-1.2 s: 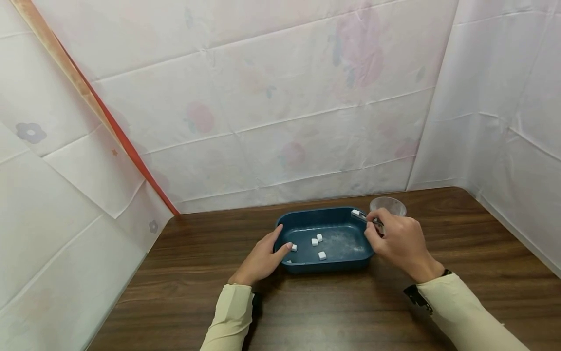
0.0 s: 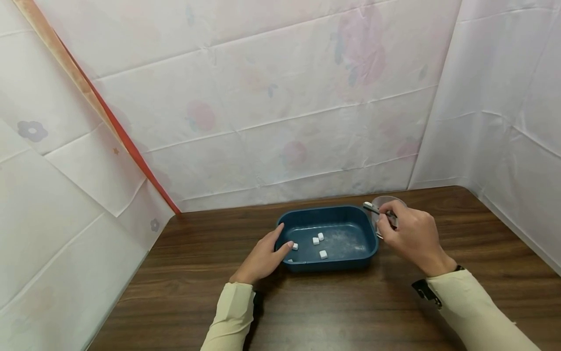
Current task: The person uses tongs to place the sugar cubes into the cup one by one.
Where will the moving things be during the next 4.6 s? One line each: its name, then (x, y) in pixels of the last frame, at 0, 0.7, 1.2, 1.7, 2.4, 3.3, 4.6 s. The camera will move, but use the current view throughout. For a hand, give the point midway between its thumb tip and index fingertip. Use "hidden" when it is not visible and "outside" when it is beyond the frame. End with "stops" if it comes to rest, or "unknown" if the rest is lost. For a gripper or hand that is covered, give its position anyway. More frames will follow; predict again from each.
metal tongs: (380, 214) (384, 212) (387, 209) (387, 209) (390, 211) (392, 214) (392, 215)
white sugar cube: (367, 205) (371, 203) (375, 203) (377, 203) (379, 206) (382, 212) (384, 231)
right hand: (378, 213) (382, 211) (386, 209) (387, 210) stops

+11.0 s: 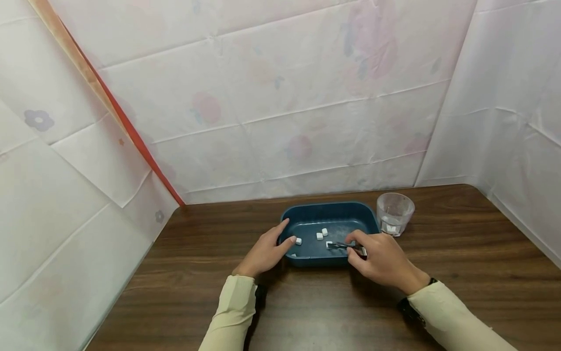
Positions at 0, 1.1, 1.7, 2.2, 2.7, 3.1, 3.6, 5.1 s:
metal tongs: (345, 247) (345, 249) (346, 249) (346, 248) (346, 247) (346, 247) (349, 246) (354, 238)
white sugar cube: (330, 245) (330, 243) (332, 243) (331, 244) (332, 244) (333, 243) (334, 243) (341, 234)
right hand: (341, 249) (337, 253) (337, 253) (338, 251) (339, 250) (339, 250) (341, 248) (349, 239)

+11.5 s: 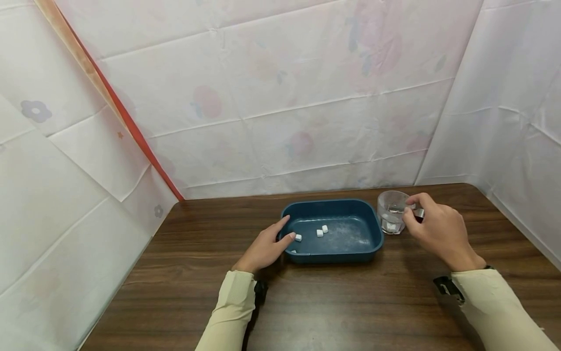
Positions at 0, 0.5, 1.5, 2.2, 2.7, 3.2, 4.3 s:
metal tongs: (405, 212) (405, 212) (405, 210) (404, 207) (401, 207) (395, 208) (385, 213)
right hand: (403, 207) (404, 208) (403, 207) (403, 205) (400, 207) (395, 208) (387, 213)

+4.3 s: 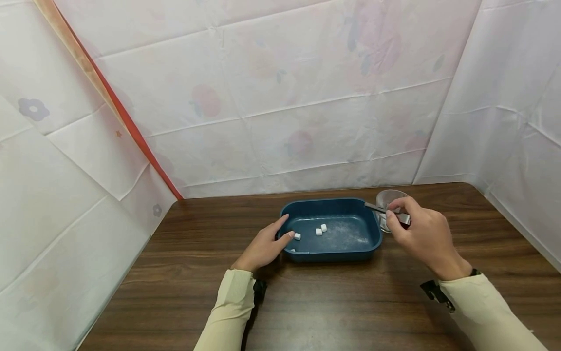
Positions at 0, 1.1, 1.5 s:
metal tongs: (384, 212) (363, 225) (354, 232)
right hand: (386, 212) (361, 229) (354, 236)

